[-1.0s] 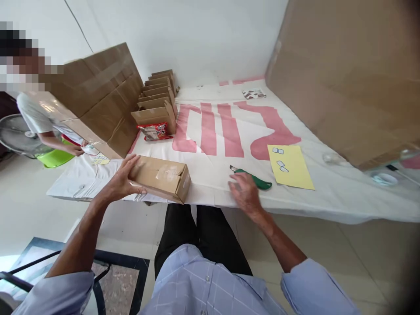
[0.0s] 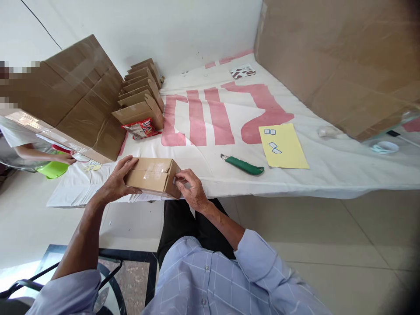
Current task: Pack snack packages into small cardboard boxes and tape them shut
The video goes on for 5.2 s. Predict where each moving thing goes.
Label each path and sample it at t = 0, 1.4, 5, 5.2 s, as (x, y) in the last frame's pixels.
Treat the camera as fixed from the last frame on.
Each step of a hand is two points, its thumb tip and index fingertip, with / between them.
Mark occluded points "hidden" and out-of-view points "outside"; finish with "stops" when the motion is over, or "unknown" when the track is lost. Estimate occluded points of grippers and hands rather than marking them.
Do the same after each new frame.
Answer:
small blue-edged white sticker: (175, 180) (176, 180) hidden (275, 133)

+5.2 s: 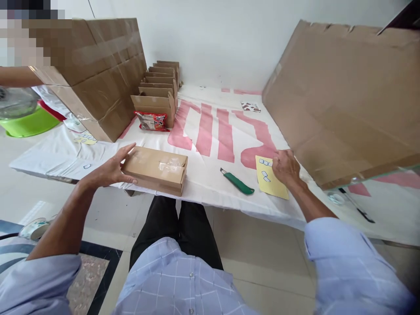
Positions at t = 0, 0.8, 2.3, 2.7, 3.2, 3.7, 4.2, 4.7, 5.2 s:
small taped cardboard box: (156, 170) (177, 170) (164, 183) (162, 184) (164, 183) stops
green utility knife: (238, 182) (238, 182) (178, 174) (140, 185) (128, 187) (197, 165) (227, 180) (218, 220) (218, 220)
left hand: (140, 179)/(136, 143) (159, 201)/(147, 149) (151, 206)/(139, 180) (151, 208)/(140, 181) (150, 208)/(140, 181) (148, 208)/(139, 181) (147, 204)/(142, 174) (146, 201)/(139, 160) (145, 196)/(141, 160)
right hand: (265, 152)/(262, 151) (210, 169)/(204, 168) (191, 170)/(193, 172) (161, 175)/(165, 178) (156, 173)/(168, 173) (206, 158)/(216, 159) (232, 182)/(232, 178) (186, 180)/(186, 167) (183, 202)/(184, 199)

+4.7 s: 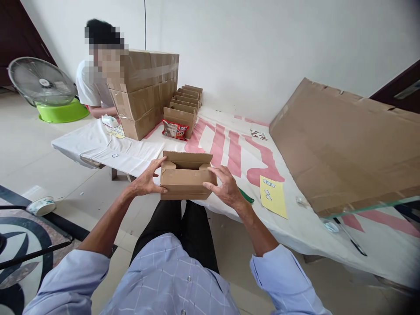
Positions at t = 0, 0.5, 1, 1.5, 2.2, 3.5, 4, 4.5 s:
small taped cardboard box: (187, 178) (188, 179) (189, 179) (193, 180) (191, 178) (196, 179) (210, 168) (205, 158)
yellow snack box: hidden (195, 181) (195, 181) (195, 181) (194, 179) (199, 174) (227, 150) (238, 146)
left hand: (167, 191)/(168, 157) (167, 187)/(170, 157) (166, 185)/(178, 166) (168, 188)/(185, 180) (174, 183)/(170, 160) (182, 190)/(180, 164) (194, 178)/(197, 158) (203, 169)/(196, 148)
right hand: (205, 180)/(206, 170) (201, 197)/(201, 195) (199, 193)/(206, 181) (207, 185)/(215, 180) (206, 182)/(205, 178) (204, 181)/(200, 173) (236, 159)/(237, 141) (239, 159)/(242, 145)

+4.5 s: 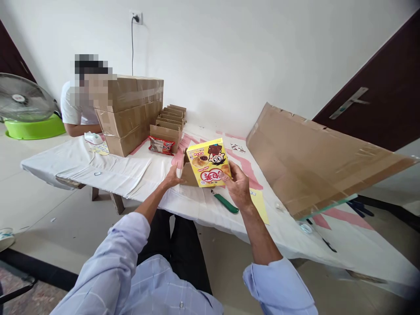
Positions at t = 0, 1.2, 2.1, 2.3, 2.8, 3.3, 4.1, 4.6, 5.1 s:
small taped cardboard box: (190, 171) (205, 169) stops
yellow snack box: (209, 164) (158, 210) (157, 172) (157, 174) (159, 136) (158, 143) (159, 164) (151, 163) (158, 165)
left hand: (188, 182)/(181, 162) (152, 198)/(155, 180) (155, 176)/(154, 172) (153, 176)/(153, 173) (147, 141)/(152, 135) (147, 149)/(152, 141) (153, 172)/(155, 164) (144, 173)/(146, 164) (144, 170)/(145, 163)
right hand: (218, 172)/(221, 159) (165, 190)/(166, 178) (166, 172)/(164, 165) (165, 174)/(164, 168) (172, 147)/(173, 136) (173, 153)/(172, 144) (170, 170)/(170, 162) (199, 189)/(199, 180) (210, 183)/(214, 175)

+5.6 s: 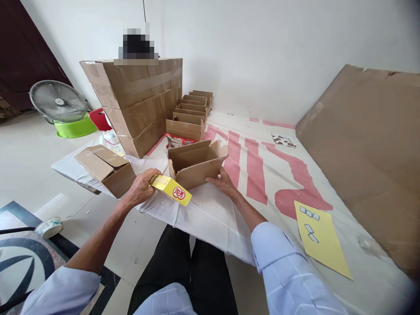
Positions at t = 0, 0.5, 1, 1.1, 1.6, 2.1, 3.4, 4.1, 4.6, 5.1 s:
small taped cardboard box: (197, 164) (178, 154) (173, 145) stops
green utility knife: (271, 231) (271, 231) (271, 231) (271, 231) (271, 231) (271, 231) (264, 228) (263, 224) stops
yellow snack box: (171, 190) (171, 176) (175, 171) (174, 173) (170, 171) (176, 161) (168, 161) stops
left hand: (153, 186)/(161, 180) (152, 180)/(159, 170) (161, 171)/(165, 159) (162, 173)/(162, 158) (175, 182)/(165, 179) (179, 167)/(168, 165) unknown
right hand: (206, 178)/(210, 167) (196, 174)/(195, 177) (198, 189)/(193, 187) (198, 192)/(193, 190) (185, 193)/(182, 181) (192, 198)/(188, 193) (250, 223)/(249, 215) (266, 232)/(264, 222) stops

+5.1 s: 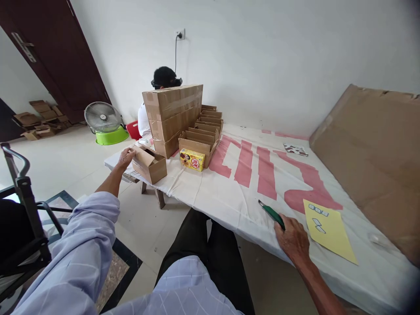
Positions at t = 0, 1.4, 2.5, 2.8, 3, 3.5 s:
green utility knife: (273, 215) (263, 201) (268, 210) hidden hidden hidden
small cardboard box with loose flaps: (148, 163) (225, 192) stops
left hand: (139, 151)/(134, 149) (209, 189)/(208, 182) (212, 192)/(212, 184) (212, 192)/(213, 184) (212, 192)/(213, 184) (212, 194)/(213, 187)
right hand: (277, 222)/(276, 214) (267, 203)/(261, 201) (267, 205)/(266, 199) (228, 183)/(224, 176) (219, 181)/(215, 180) (219, 175)/(220, 180)

